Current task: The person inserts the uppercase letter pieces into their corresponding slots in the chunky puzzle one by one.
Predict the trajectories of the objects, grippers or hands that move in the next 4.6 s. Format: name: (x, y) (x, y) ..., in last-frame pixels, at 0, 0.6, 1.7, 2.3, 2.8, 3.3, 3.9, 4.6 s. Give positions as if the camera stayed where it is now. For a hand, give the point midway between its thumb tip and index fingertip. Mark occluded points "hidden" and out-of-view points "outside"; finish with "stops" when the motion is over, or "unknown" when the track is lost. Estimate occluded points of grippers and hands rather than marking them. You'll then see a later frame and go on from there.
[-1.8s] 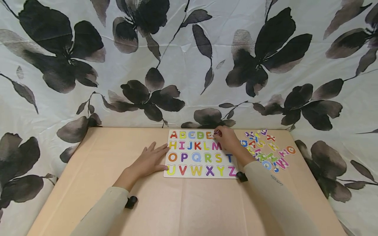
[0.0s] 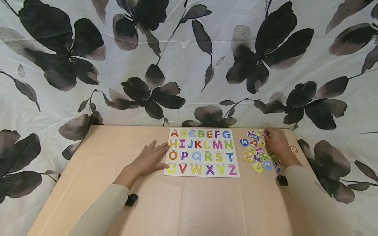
purple letter F piece: (266, 133) (265, 136) (237, 130) (219, 129) (217, 131) stops
right hand: (266, 135) (267, 135) (237, 130) (218, 130) (215, 131) (215, 133) (220, 129) (239, 130)

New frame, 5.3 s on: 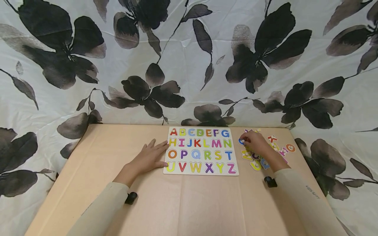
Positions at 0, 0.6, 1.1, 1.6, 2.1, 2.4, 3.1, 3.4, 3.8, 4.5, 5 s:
blue letter G piece: (242, 140) (239, 138) (234, 134) (226, 132) stops
right hand: (242, 141) (239, 139) (233, 133) (225, 132) (224, 133) (223, 134) (223, 133) (225, 133) (237, 133) (268, 141) (273, 149)

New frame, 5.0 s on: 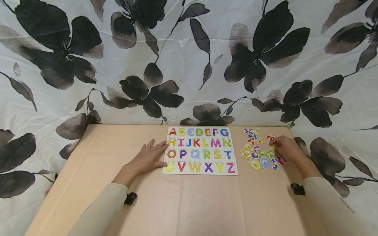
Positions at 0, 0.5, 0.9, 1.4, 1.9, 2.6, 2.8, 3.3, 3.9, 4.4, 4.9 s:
yellow letter H piece: (272, 146) (270, 144) (264, 143) (247, 140) (223, 139) (190, 139) (180, 139) (170, 140) stops
right hand: (272, 147) (272, 145) (265, 142) (247, 140) (223, 138) (190, 139) (180, 140) (170, 140) (168, 141) (173, 140) (191, 141)

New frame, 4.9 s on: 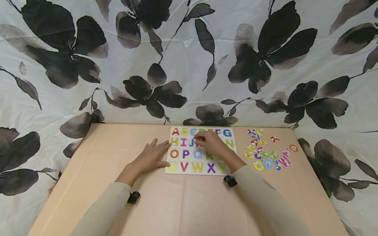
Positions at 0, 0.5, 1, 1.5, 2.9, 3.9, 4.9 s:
pink letter I piece: (286, 152) (286, 152) (286, 152) (286, 152) (284, 148) (243, 142) (192, 138)
right hand: (193, 141) (224, 141) (260, 142) (287, 145) (286, 147) (243, 143) (190, 138)

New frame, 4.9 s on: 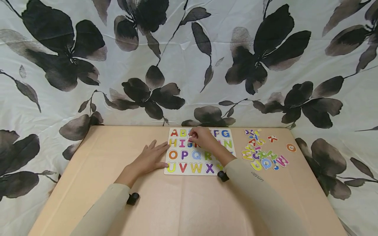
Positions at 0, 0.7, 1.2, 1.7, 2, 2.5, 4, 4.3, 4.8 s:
pink letter I piece: (191, 138) (182, 141) stops
blue letter J piece: (276, 166) (276, 166) (276, 166) (276, 166) (276, 166) (276, 166) (276, 166) (275, 160) (270, 158)
right hand: (188, 139) (179, 144) (179, 143) (193, 139) (211, 137) (240, 139) (274, 160) (275, 163) (271, 159)

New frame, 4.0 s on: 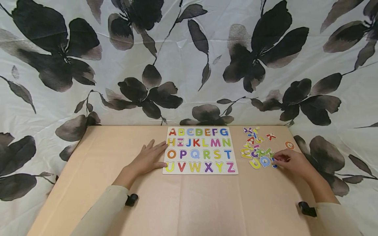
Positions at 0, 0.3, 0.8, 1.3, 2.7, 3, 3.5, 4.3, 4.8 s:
blue letter J piece: (274, 163) (274, 162) (269, 159) (254, 153) (199, 143) (191, 143) stops
right hand: (273, 161) (275, 164) (270, 161) (256, 155) (199, 143) (190, 142) stops

